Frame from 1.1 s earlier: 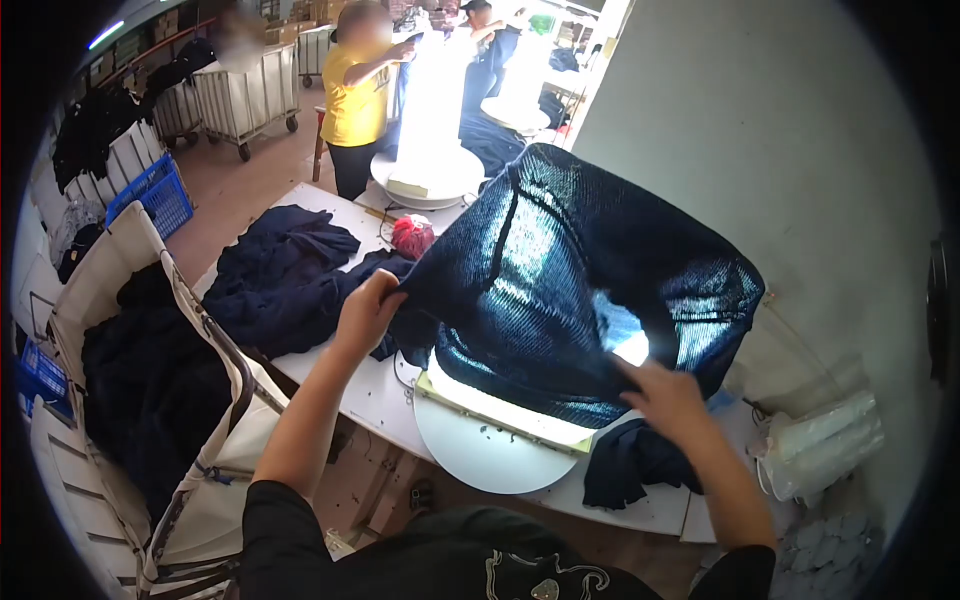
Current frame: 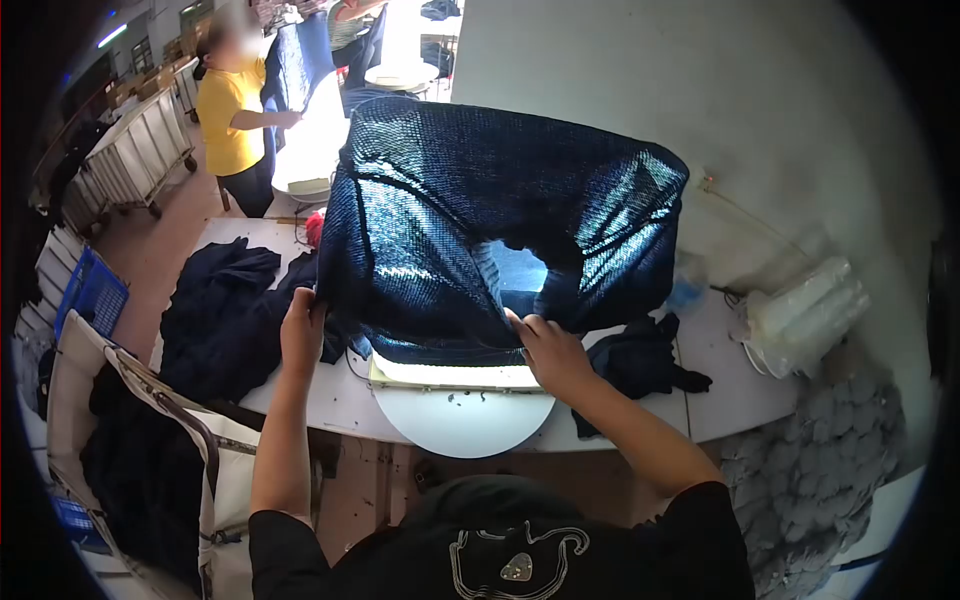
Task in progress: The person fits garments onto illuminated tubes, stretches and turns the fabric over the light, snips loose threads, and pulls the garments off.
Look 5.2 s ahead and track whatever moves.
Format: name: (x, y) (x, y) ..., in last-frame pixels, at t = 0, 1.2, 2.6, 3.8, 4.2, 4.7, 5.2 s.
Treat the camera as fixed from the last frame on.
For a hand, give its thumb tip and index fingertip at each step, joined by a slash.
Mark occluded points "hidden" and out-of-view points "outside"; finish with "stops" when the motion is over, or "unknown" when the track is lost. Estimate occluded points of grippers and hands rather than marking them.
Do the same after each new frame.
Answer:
navy knit sweater: (495, 232) (561, 231) (793, 532) (637, 595) (637, 595) hidden hidden
dark navy knit garment: (639, 361) (639, 361) (639, 361) (639, 361) (639, 369) (686, 354) (790, 336)
twin light tubes on round turntable: (462, 381) (462, 381) (515, 368) (482, 367) (493, 362) (493, 362) (512, 359)
left hand: (322, 300)/(313, 302) (418, 206)/(368, 113) (632, 453)/(633, 447) (512, 452)/(508, 448) (569, 465)/(562, 462) (560, 465)/(552, 460) (645, 417)/(651, 390)

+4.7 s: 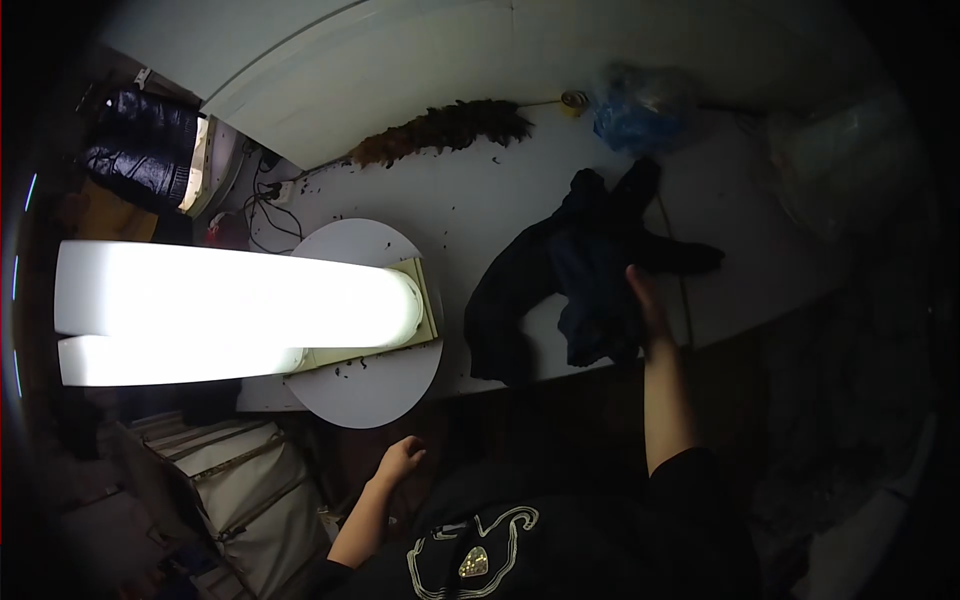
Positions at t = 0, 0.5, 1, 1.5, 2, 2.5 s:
dark navy knit garment: (597, 285) (816, 309) (252, 411) (272, 435) (246, 423) (283, 448)
twin light tubes on round turntable: (365, 322) (321, 357) (253, 390) stops
left hand: (426, 452)/(422, 444) (396, 481)/(389, 452) (193, 510)/(189, 485) (203, 462)/(213, 445) (172, 443)/(173, 423) (181, 471)/(175, 466)
right hand: (642, 266)/(617, 263) (886, 381)/(850, 286) (181, 499)/(182, 450) (212, 465)/(188, 467) (186, 480)/(182, 471) (242, 477)/(218, 478)

